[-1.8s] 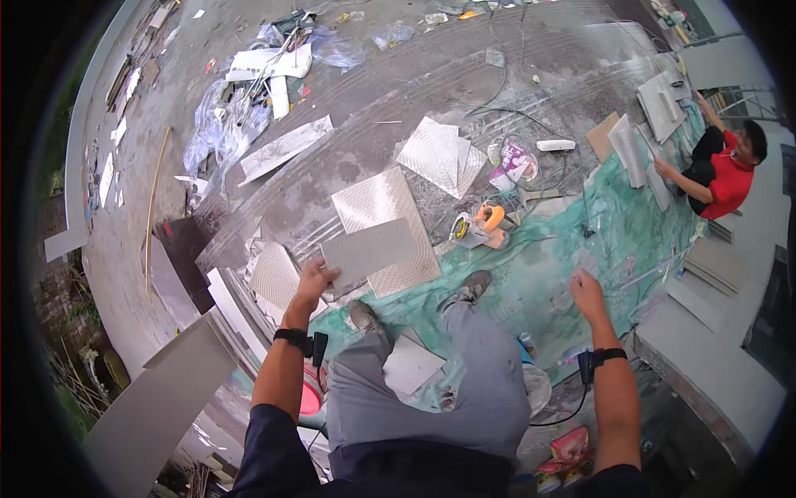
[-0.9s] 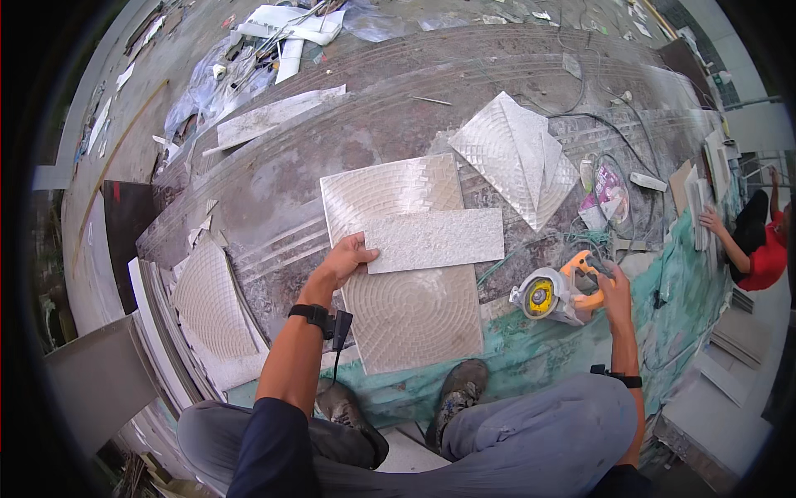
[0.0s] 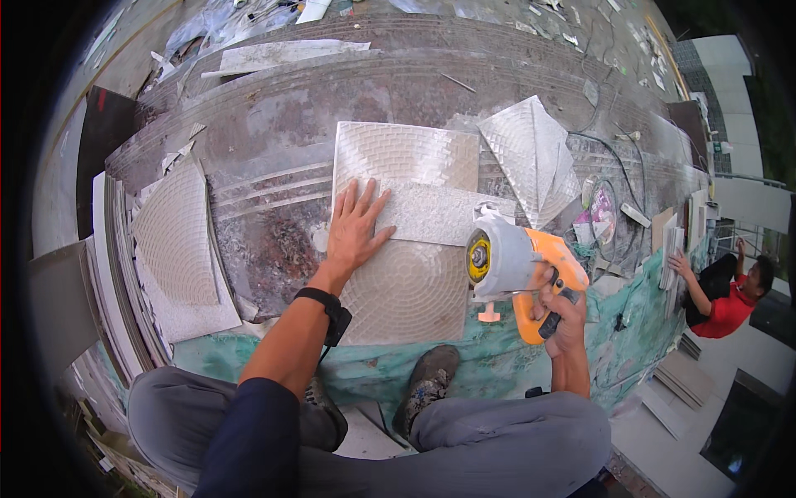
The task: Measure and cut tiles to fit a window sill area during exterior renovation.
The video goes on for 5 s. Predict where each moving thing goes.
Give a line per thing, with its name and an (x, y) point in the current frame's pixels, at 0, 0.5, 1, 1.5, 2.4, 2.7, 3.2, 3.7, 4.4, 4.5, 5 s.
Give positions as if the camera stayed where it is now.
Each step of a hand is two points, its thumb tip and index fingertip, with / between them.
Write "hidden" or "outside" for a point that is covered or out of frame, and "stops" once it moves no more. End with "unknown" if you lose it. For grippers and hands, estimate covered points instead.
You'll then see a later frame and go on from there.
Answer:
orange and grey handheld tile saw: (522, 268) (489, 200) (483, 194) (480, 193) (479, 194) (479, 194) (477, 196) (476, 196) (475, 202) stops
right hand: (548, 297)/(550, 273) (503, 225)/(509, 210) (496, 217)/(502, 206) (497, 217)/(503, 208) (496, 217)/(502, 208) (496, 218)/(502, 209) (497, 218)/(501, 207) (494, 216)/(500, 207) (495, 227)/(500, 216) stops

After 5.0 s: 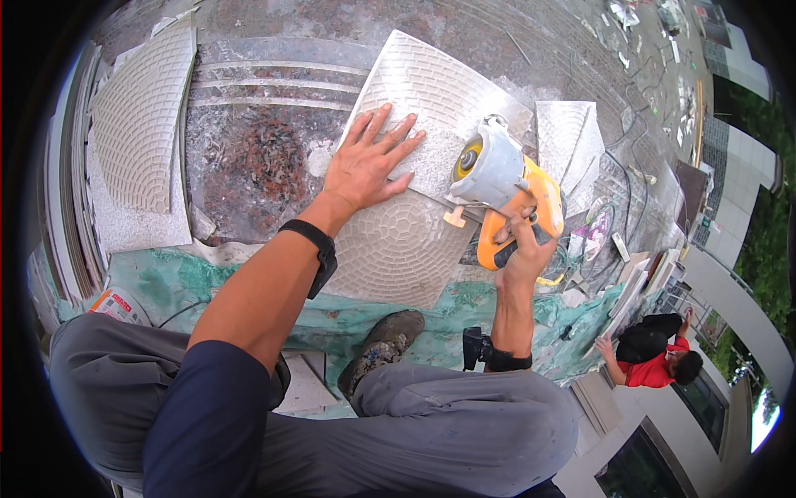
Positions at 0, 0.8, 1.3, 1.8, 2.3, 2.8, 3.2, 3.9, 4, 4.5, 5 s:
orange and grey handheld tile saw: (504, 184) (499, 193) (494, 200) (492, 203) (490, 207) (486, 211) (485, 213) (502, 263) (510, 277) (508, 316) (525, 285)
right hand: (518, 219)/(527, 211) (513, 229)/(522, 220) (509, 237)/(518, 227) (508, 238)/(514, 229) (503, 247)/(514, 235) (499, 252)/(509, 242) (499, 252)/(508, 243) (525, 301)/(534, 282) (535, 314)/(542, 297) (540, 334)/(537, 324) (572, 306)/(565, 303)

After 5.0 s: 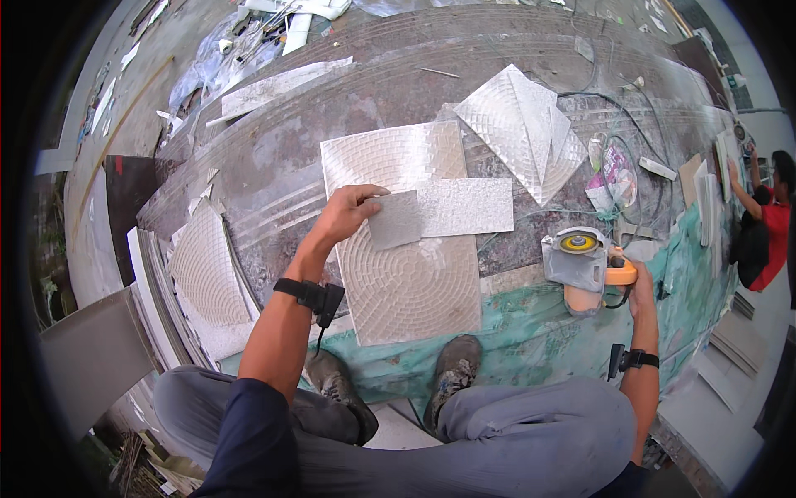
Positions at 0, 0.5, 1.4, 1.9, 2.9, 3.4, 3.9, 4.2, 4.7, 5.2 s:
larger speckled rectangular tile: (466, 207) (466, 207) (466, 207) (466, 207) (471, 214) (589, 358) (641, 487) outside (511, 219) (591, 18)
small speckled square tile piece: (394, 219) (429, 201) (481, 253) (465, 271) (412, 227) (179, 203) hidden hidden hidden hidden
left hand: (378, 208)/(384, 193) (393, 195)/(391, 185) (458, 220)/(466, 208) (429, 217)/(423, 210) (405, 204)/(413, 210) (181, 198)/(174, 195) unknown
right hand: (636, 260)/(628, 262) (574, 278)/(574, 264) (512, 273)/(500, 270) (496, 284)/(488, 268) (502, 228)/(500, 230) (611, 387)/(615, 375) outside/(637, 481) outside (577, 277)/(560, 278) (623, 50)/(621, 61)

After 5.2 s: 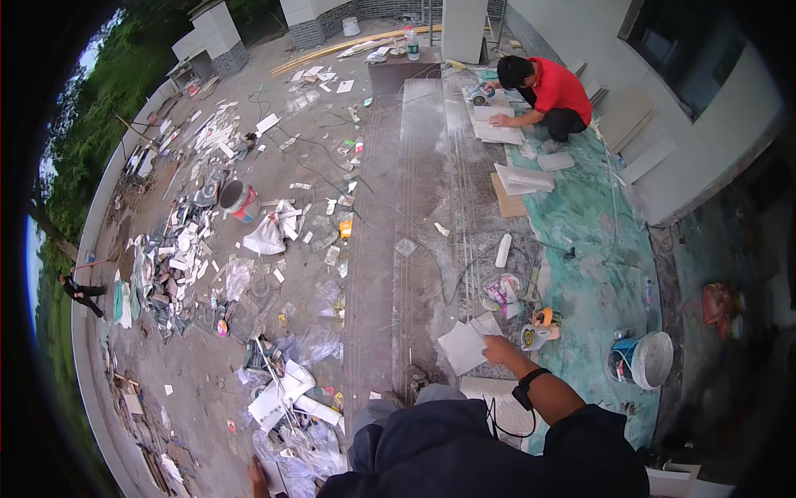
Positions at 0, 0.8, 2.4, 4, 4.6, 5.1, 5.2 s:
larger speckled rectangular tile: (464, 347) (511, 426) (496, 346) (496, 336) stops
small speckled square tile piece: hidden (300, 400) hidden (307, 292) (303, 294) stops
left hand: (252, 452)/(261, 461) (296, 378)/(296, 393) (323, 248)/(309, 258) (310, 260)/(299, 270) unknown
right hand: (485, 351)/(485, 347) (522, 438)/(528, 433) (498, 365)/(502, 364) (498, 357)/(502, 357) (496, 363)/(500, 364) stops

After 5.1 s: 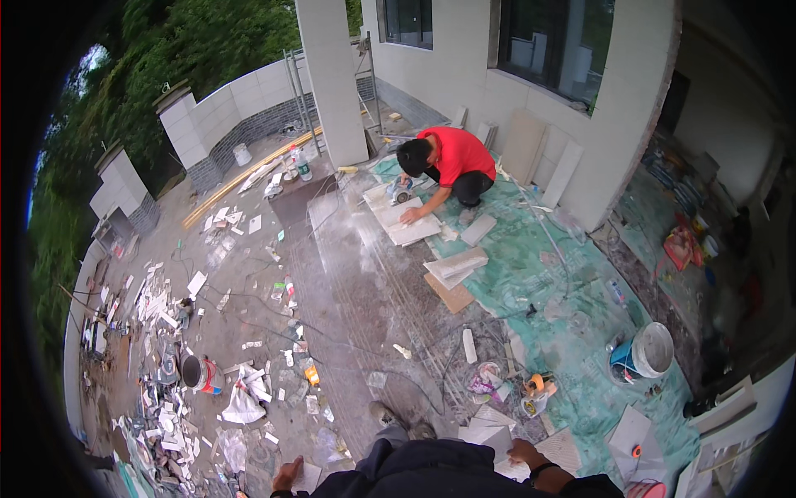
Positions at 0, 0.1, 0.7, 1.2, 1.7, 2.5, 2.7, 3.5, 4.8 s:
larger speckled rectangular tile: (498, 446) (497, 444) (500, 432) (506, 352) (467, 363) (497, 441) (497, 440) (471, 405) (328, 221)
small speckled square tile piece: (306, 478) (307, 479) (308, 489) (297, 472) (291, 487) (288, 470) (288, 462) (281, 444) (230, 319)
left hand: (302, 463)/(299, 459) (304, 461)/(299, 465) (305, 466)/(299, 476) (297, 453)/(289, 461) (295, 460)/(290, 473) (287, 443)/(281, 455) (283, 436)/(277, 449) (275, 420)/(277, 437) (223, 304)/(227, 320)
right hand: (509, 454)/(509, 455) (508, 453)/(509, 455) (514, 435)/(519, 433) (540, 370)/(532, 365) (502, 379)/(504, 366) (504, 437)/(507, 434) (503, 438)/(507, 435) (474, 396)/(479, 392) (332, 214)/(335, 211)

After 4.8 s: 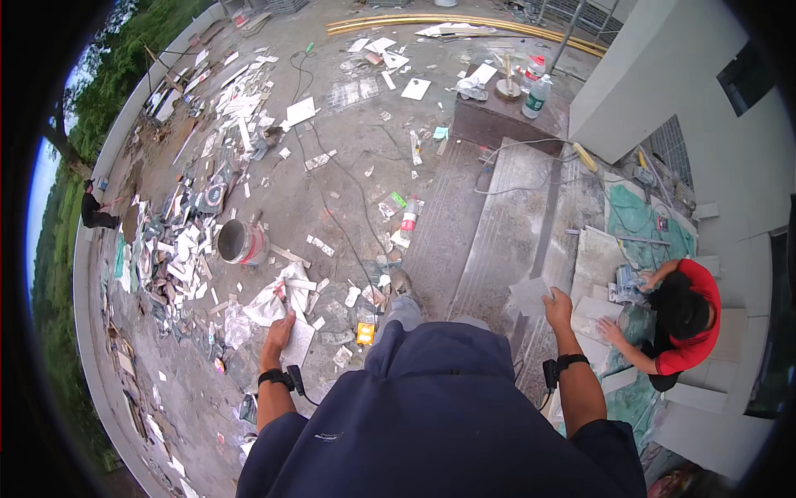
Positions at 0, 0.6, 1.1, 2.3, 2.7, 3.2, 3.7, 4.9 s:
larger speckled rectangular tile: (530, 296) (465, 244) (428, 102) (515, 23) (558, 41) (589, 69) (630, 90) (655, 173)
small speckled square tile piece: (297, 341) (276, 209) (310, 104) (503, 19) (543, 34) (596, 74) (639, 140) (639, 169)
left hand: (294, 314)/(292, 329) (277, 189)/(273, 202) (311, 92)/(312, 100) (506, 20)/(506, 21) (550, 36)/(549, 40) (593, 67)/(586, 70) (632, 88)/(627, 89) (659, 175)/(654, 175)
right hand: (544, 298)/(550, 292) (470, 239)/(473, 239) (433, 103)/(436, 104) (513, 26)/(515, 30) (541, 36)/(539, 37) (596, 79)/(593, 78) (635, 141)/(633, 140) (631, 157)/(631, 159)

